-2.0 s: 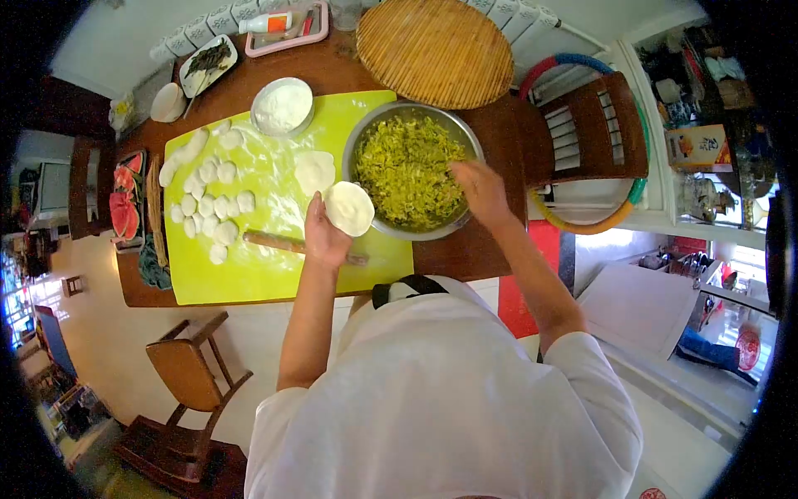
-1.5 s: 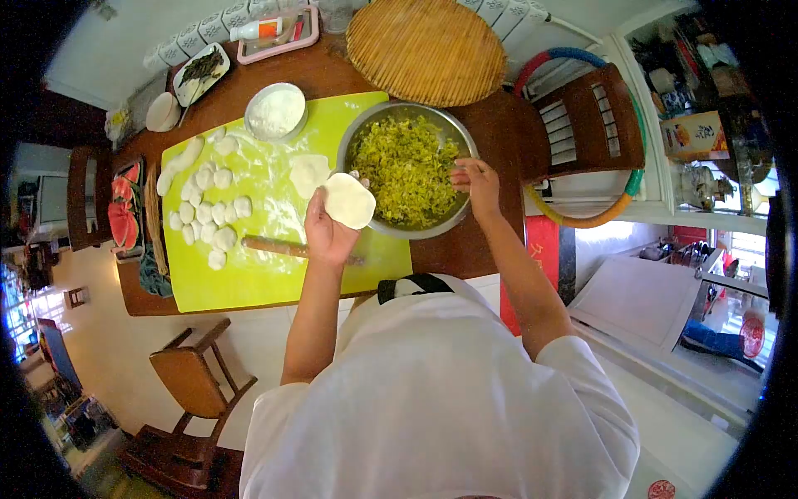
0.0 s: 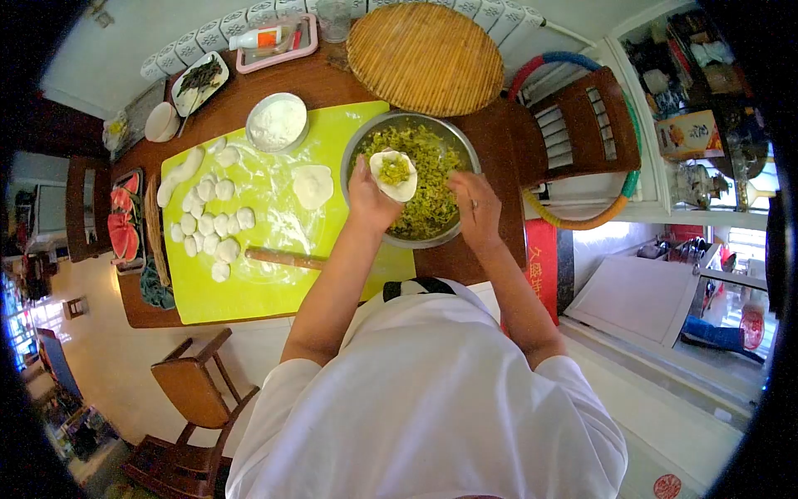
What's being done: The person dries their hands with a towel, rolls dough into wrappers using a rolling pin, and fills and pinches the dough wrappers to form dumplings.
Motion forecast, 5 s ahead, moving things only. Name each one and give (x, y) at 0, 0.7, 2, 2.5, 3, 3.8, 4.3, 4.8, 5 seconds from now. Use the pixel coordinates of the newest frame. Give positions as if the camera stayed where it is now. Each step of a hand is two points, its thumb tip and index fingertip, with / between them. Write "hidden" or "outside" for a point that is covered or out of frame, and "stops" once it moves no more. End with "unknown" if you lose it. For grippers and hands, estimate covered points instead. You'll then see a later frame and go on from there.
white dumpling wrapper: (394, 176) (381, 185) (401, 180) (387, 178) (404, 191) (413, 199) (415, 200) (413, 194) (414, 192)
metal spoon: (451, 186) (462, 187) (434, 181) (451, 208) hidden hidden hidden hidden hidden
left hand: (360, 158)/(391, 149) (350, 167)/(378, 158) (367, 156)/(400, 149) (354, 159)/(386, 151) (379, 166)/(405, 162) (428, 217)/(426, 183) (429, 213)/(421, 175) (424, 205)/(418, 172) (425, 205)/(419, 172)
right hand: (458, 187)/(453, 174) (487, 185)/(477, 183) (473, 194)/(454, 189) (461, 213)/(459, 199) (433, 229)/(433, 209) (423, 199)/(431, 188) (424, 201)/(428, 190) (425, 208)/(435, 181) (423, 212)/(431, 185)

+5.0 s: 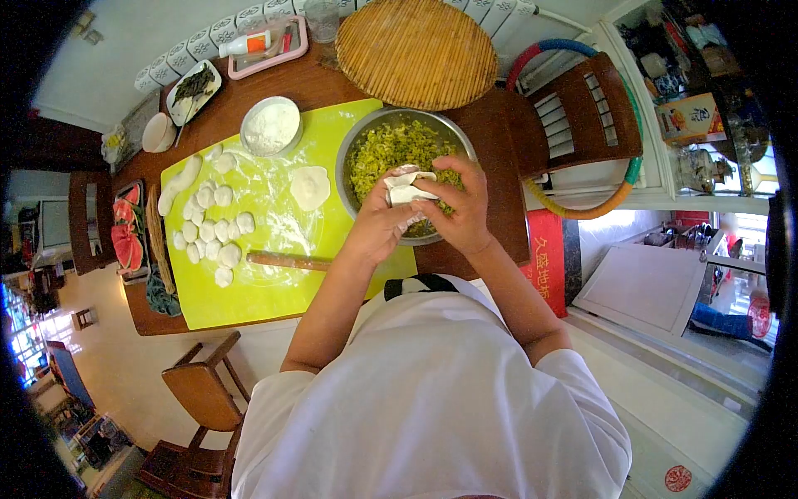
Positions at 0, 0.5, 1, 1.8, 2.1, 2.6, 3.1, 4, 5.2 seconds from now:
white dumpling wrapper: (407, 190) (416, 199) (430, 188) (413, 207) (417, 204) (421, 199) (418, 191) (411, 186) (418, 168)
left hand: (418, 202)/(411, 169) (429, 217)/(432, 187) (436, 214)/(415, 178) (442, 214)/(433, 174) (432, 197)/(433, 171) (425, 188)/(434, 174) (421, 183)/(429, 171) (419, 201)/(427, 171) (412, 195)/(392, 157)
right hand: (417, 209)/(423, 182) (420, 200)/(416, 163) (449, 173)/(428, 191) (428, 184)/(415, 195) (435, 184)/(419, 191) (432, 181)/(426, 201) (432, 173)/(421, 193) (415, 177)/(408, 163) (430, 157)/(414, 152)

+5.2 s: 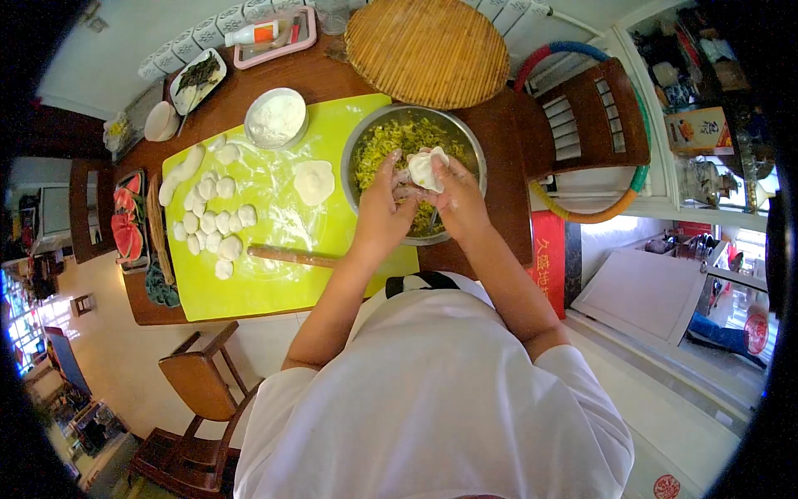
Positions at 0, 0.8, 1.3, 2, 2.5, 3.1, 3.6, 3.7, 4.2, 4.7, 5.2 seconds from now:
white dumpling wrapper: (426, 168) (422, 146) (411, 136) (406, 138) (407, 91) (389, 69) stops
metal spoon: hidden (430, 208) (430, 208) (430, 208) hidden hidden (428, 215) (428, 221) (434, 205) (466, 163) (470, 194)
left hand: (419, 196)/(401, 156) (393, 189)/(389, 173) (391, 149)/(380, 144) (391, 148)/(387, 149) (405, 180)/(394, 179) (413, 213)/(408, 206) (316, 187)/(311, 191) (301, 181)/(295, 184) (312, 178)/(298, 178) (310, 187)/(303, 176) (300, 180)/(305, 171)
right hand: (439, 159)/(423, 152) (428, 134)/(419, 131) (414, 126)/(407, 121) (407, 127)/(406, 122) (404, 85)/(405, 76) (381, 73)/(375, 63) (437, 212)/(432, 206) (437, 226)/(427, 223) (438, 222)/(434, 219) (475, 159)/(475, 156) (479, 177)/(470, 183)

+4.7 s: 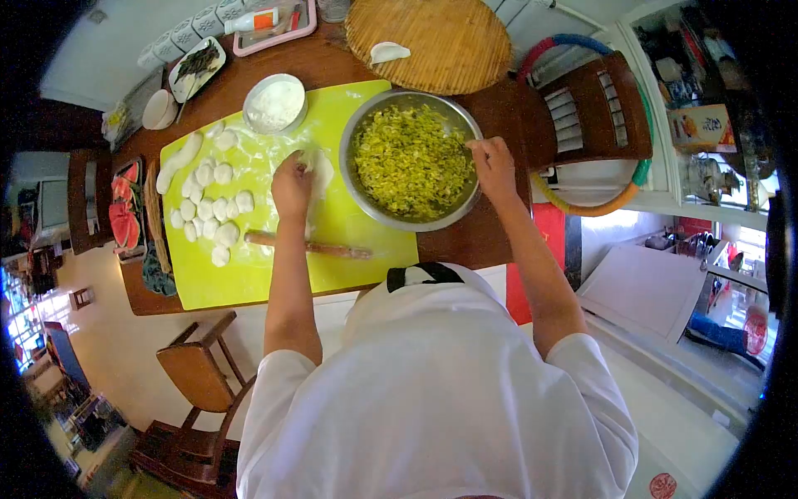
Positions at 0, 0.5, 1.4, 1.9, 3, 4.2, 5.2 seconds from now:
white dumpling wrapper: (317, 171) (310, 172) (403, 165) (401, 153) (392, 156) (394, 169) (407, 182)
metal spoon: (466, 148) (471, 180) (452, 158) (416, 173) (447, 151) (445, 221) hidden
left hand: (308, 173)/(301, 161) (297, 164)/(303, 155) (380, 144)/(400, 133) (370, 137)/(391, 125) (374, 131)/(391, 126) (366, 140)/(386, 136) (394, 159)/(408, 151)
right hand: (476, 145)/(476, 143) (480, 164)/(470, 170) (480, 162)/(464, 157) (420, 211)/(416, 190) (482, 178)/(465, 169) (436, 172)/(424, 150) (417, 187)/(423, 179)

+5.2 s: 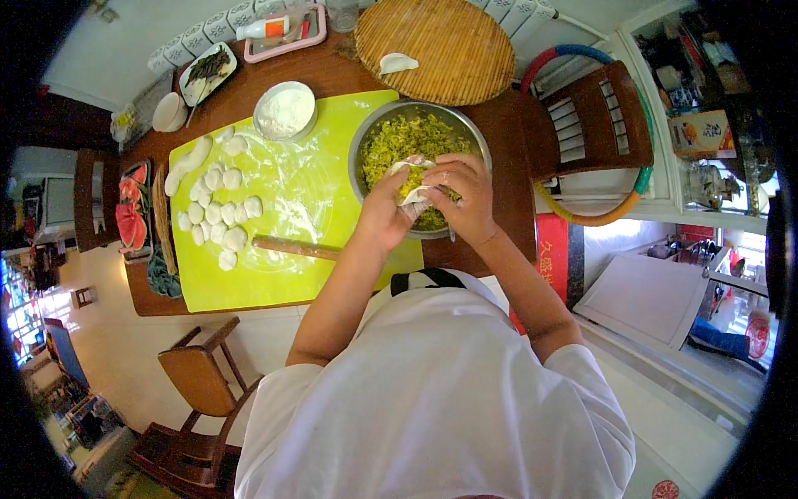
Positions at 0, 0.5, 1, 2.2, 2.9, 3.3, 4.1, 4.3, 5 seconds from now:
white dumpling wrapper: (415, 190) (413, 189) (409, 185) (406, 193) (402, 180) (422, 193) (427, 179) (428, 179) (414, 198)
left hand: (402, 167)/(416, 160) (428, 207)/(425, 172) (422, 204)/(419, 166) (419, 210)/(411, 149) (417, 199)/(404, 161) (426, 209)/(427, 169) (438, 199)/(413, 160) (432, 197)/(413, 167) (446, 214)/(432, 167)
right hand: (424, 194)/(430, 187) (426, 185)/(433, 175) (425, 194)/(432, 184) (414, 193)/(420, 185) (420, 198)/(424, 172) (405, 211)/(414, 148) (445, 162)/(425, 179) (450, 160)/(426, 180) (430, 172)/(411, 189)

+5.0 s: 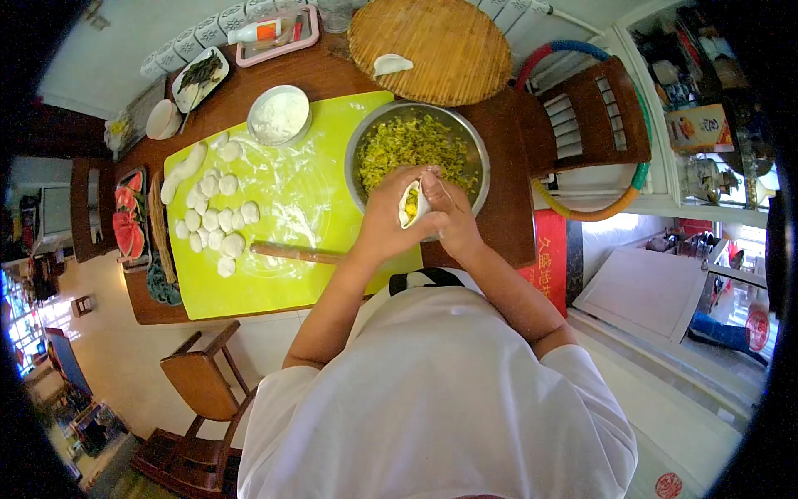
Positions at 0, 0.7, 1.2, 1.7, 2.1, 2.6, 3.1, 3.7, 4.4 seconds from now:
white dumpling wrapper: (413, 203) (418, 199) (426, 196) (418, 203) (419, 205) (427, 203) (431, 201) (425, 196) (416, 190)
left hand: (446, 219)/(431, 171) (435, 197)/(416, 163) (427, 209)/(416, 198) (450, 214)/(431, 170) (433, 199)/(437, 175) (435, 195)/(437, 175) (434, 192)/(430, 170) (429, 201)/(398, 152) (427, 208)/(421, 157)
right hand: (428, 176)/(410, 193) (436, 174)/(413, 190) (442, 174)/(415, 185) (439, 182)/(416, 195) (438, 183)/(421, 194) (438, 188)/(425, 201) (449, 178)/(425, 205) (447, 171)/(414, 182) (423, 209)/(427, 192)

